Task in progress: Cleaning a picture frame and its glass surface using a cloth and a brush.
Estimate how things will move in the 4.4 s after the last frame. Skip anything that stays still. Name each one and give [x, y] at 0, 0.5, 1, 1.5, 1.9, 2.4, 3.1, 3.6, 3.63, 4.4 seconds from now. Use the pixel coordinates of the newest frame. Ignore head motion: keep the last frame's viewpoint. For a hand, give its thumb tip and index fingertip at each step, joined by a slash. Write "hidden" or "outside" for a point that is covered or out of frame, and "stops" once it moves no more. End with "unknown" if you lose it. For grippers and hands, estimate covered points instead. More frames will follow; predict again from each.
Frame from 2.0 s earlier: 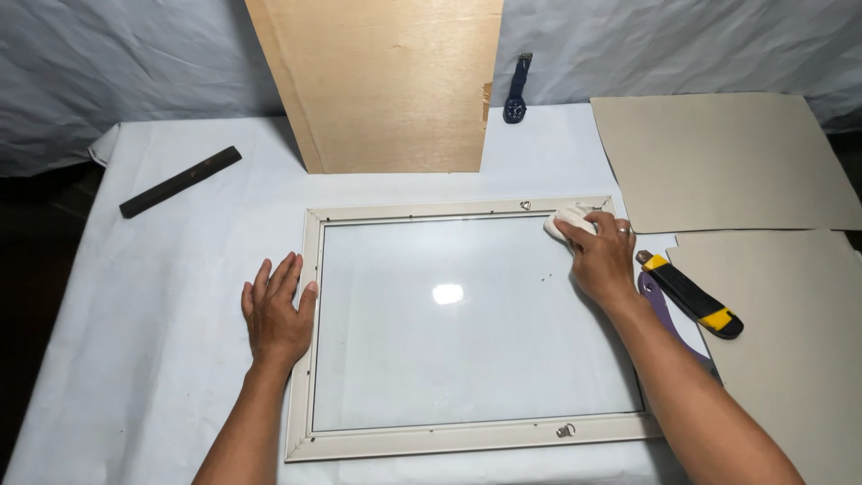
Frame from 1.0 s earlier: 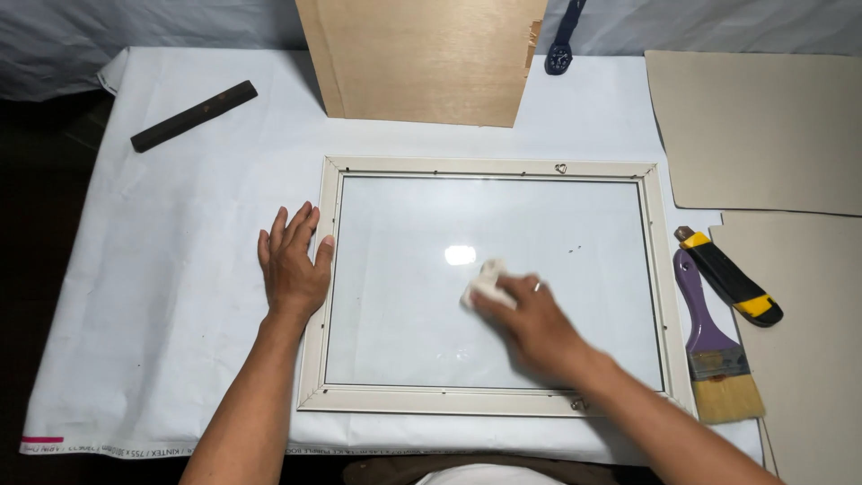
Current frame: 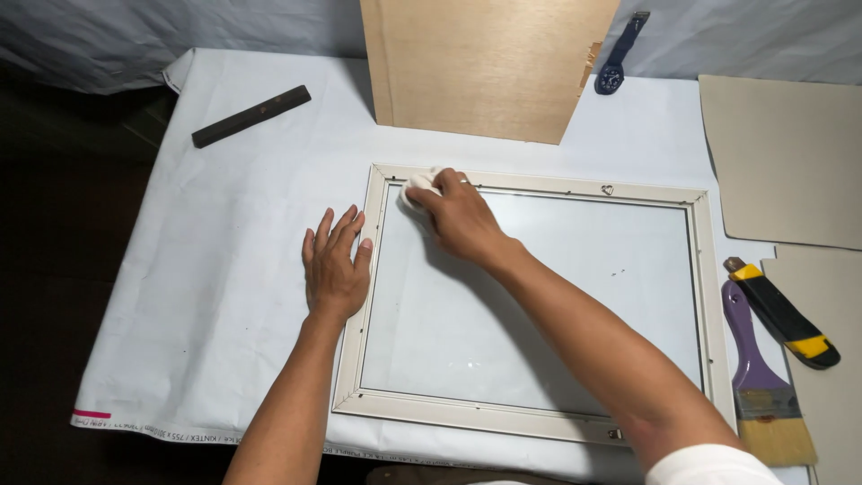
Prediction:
white cleaning cloth: [419, 189] [385, 325] [396, 199] [416, 210] [681, 241] [463, 253] [450, 280] [434, 312] [399, 318] [500, 297]
left hand: [367, 241]/[363, 216] [365, 239]/[362, 215] [362, 237]/[360, 214] [371, 241]/[360, 216] [377, 241]/[363, 216] [373, 240]/[365, 216] [371, 238]/[363, 214] [373, 237]/[362, 213] [373, 237]/[363, 214] [505, 286]/[506, 263]
right hand: [430, 210]/[410, 196] [403, 355]/[371, 339] [404, 230]/[379, 218] [418, 240]/[402, 222] [675, 264]/[668, 241] [466, 289]/[453, 248] [449, 313]/[434, 276] [431, 348]/[417, 306] [418, 350]/[403, 310] [514, 316]/[514, 277]

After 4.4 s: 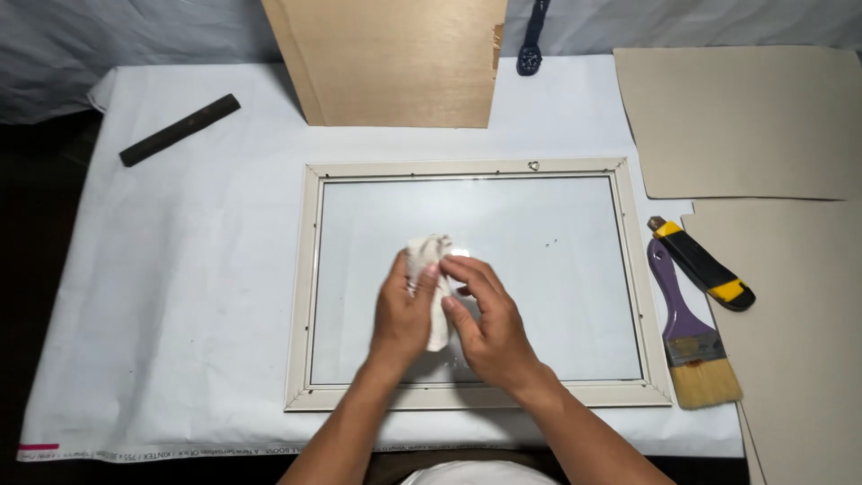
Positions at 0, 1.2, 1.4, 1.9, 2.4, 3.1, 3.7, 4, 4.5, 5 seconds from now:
white cleaning cloth: [430, 280] [395, 179] [413, 178] [469, 175] [532, 170] [614, 172] [620, 249] [621, 286] [637, 346] [581, 355]
left hand: [433, 269]/[436, 247] [402, 190]/[394, 186] [422, 191]/[411, 186] [477, 186]/[466, 185] [535, 190]/[523, 180] [610, 190]/[606, 183] [611, 264]/[609, 256] [611, 300]/[611, 291] [626, 344]/[628, 350] [577, 366]/[578, 379]
right hand: [442, 297]/[439, 260] [631, 172]/[630, 159] [632, 171]/[630, 157] [633, 170]/[630, 156] [636, 168]/[628, 156] [637, 164]/[622, 166] [634, 167]/[620, 166] [636, 165]/[621, 172] [631, 169]/[628, 159] [631, 163]/[628, 160]

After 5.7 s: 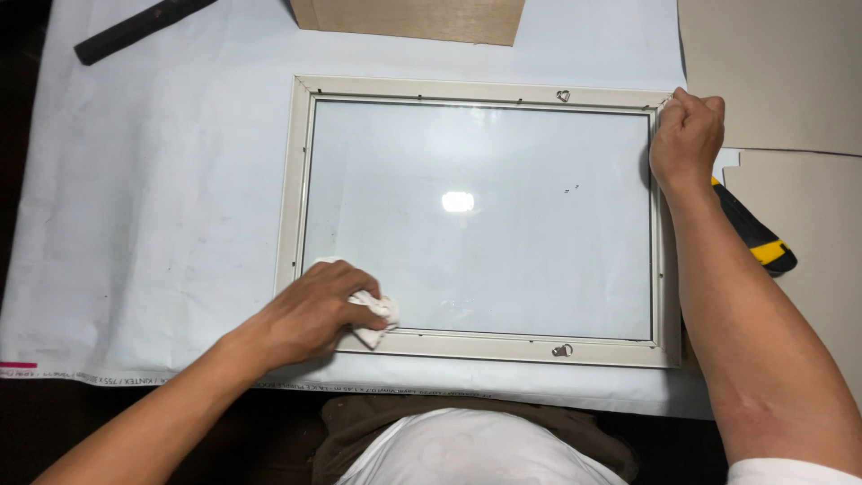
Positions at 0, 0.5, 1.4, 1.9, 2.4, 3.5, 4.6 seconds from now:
white cleaning cloth: [369, 314] [351, 273] [495, 188] [604, 166] [323, 244] [332, 94] [333, 183]
left hand: [352, 323]/[383, 326] [347, 277]/[331, 231] [295, 301]/[280, 264] [328, 354]/[272, 270] [344, 354]/[280, 276] stops
right hand: [678, 102]/[673, 99] [564, 151]/[573, 113] [508, 220]/[500, 191] [606, 187]/[633, 150] [353, 285]/[333, 239] [345, 105]/[348, 82] [353, 204]/[325, 175]

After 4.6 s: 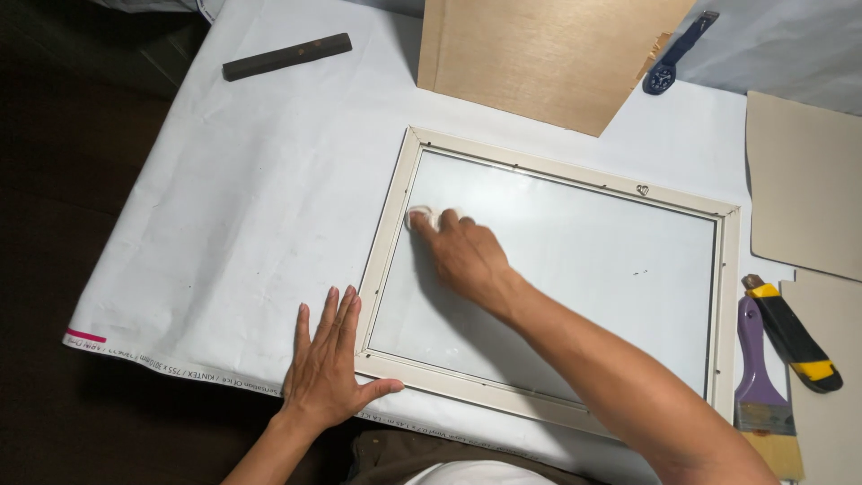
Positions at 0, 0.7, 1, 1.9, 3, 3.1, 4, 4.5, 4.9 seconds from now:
white cleaning cloth: [422, 218] [432, 168] [390, 338] [510, 195] [519, 354] [572, 239] [603, 289] [675, 206] [652, 369]
right hand: [437, 240]/[415, 209] [446, 180]/[439, 166] [419, 348]/[403, 333] [537, 214]/[520, 191] [545, 361]/[517, 350] [609, 258]/[579, 236] [631, 304]/[602, 291] [707, 224]/[688, 206] [684, 395]/[656, 366]

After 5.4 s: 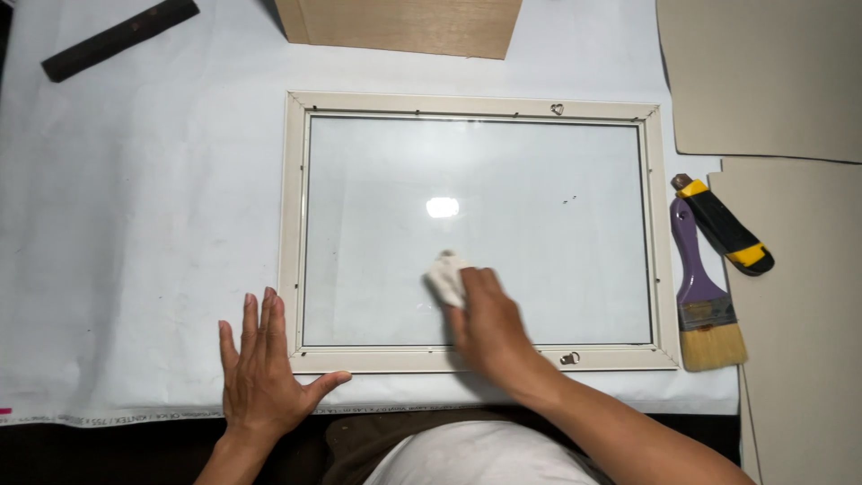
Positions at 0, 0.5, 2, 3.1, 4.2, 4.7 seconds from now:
white cleaning cloth: [447, 278] [531, 223] [520, 165] [542, 232] [437, 140] [626, 150]
left hand: [350, 378]/[276, 299] [349, 380]/[274, 300] [349, 381]/[276, 307] [291, 210]/[261, 175] [295, 211]/[286, 176] [290, 210]/[283, 177]
right hand: [457, 308]/[452, 277] [532, 219]/[533, 199] [525, 158]/[528, 142] [542, 257]/[545, 238] [438, 166]/[434, 133] [621, 173]/[625, 150]

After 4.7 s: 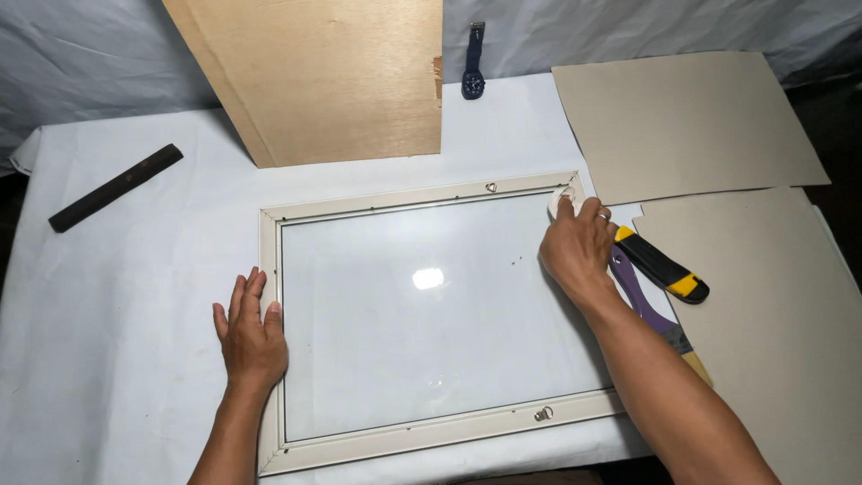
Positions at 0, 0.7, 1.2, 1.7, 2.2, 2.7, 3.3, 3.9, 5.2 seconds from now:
white cleaning cloth: [563, 203] [291, 248] [556, 219] [315, 278] [456, 264] [563, 254] [378, 305] [570, 275] [434, 297]
left hand: [273, 305]/[265, 275] [272, 306]/[262, 273] [272, 305]/[264, 275] [269, 306]/[264, 272] [274, 302]/[271, 273] [271, 308]/[268, 277] [271, 306]/[267, 274] [276, 301]/[271, 270] [440, 288]/[432, 271]
right hand: [563, 224]/[563, 203] [301, 281]/[296, 241] [559, 239]/[555, 217] [338, 312]/[320, 275] [471, 292]/[458, 256] [570, 275]/[563, 248] [395, 332]/[380, 298] [575, 297]/[567, 266] [449, 319]/[448, 297]

